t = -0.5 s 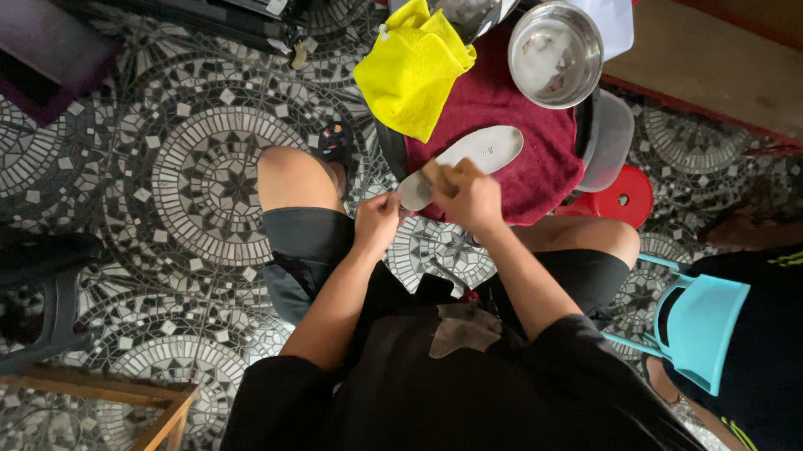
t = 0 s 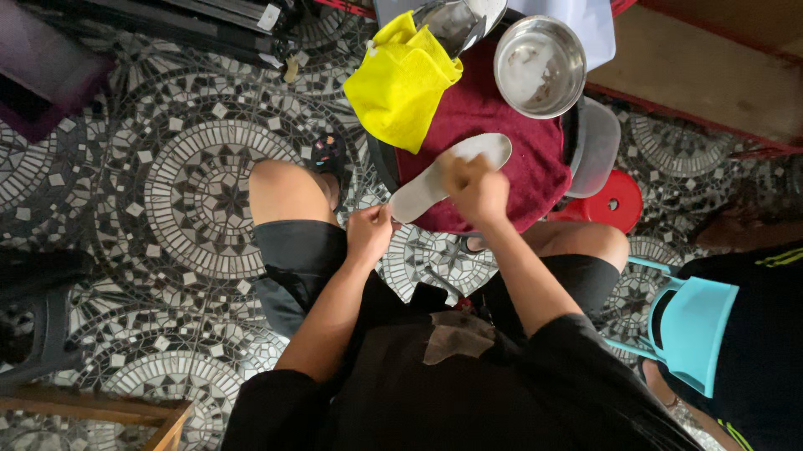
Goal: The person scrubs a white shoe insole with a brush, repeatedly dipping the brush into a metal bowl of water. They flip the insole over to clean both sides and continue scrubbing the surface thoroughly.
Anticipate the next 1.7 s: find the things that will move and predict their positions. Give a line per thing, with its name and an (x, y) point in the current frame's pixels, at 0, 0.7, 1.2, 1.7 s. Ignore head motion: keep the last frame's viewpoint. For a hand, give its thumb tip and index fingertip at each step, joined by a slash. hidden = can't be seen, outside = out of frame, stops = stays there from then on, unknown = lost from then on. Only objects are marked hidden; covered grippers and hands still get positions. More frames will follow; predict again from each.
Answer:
wooden scrub brush: (457, 170) (465, 164) (489, 151) (533, 152)
right hand: (444, 183)/(455, 172) (467, 166)/(474, 161) (484, 164)/(497, 155) (531, 159)/(540, 157)

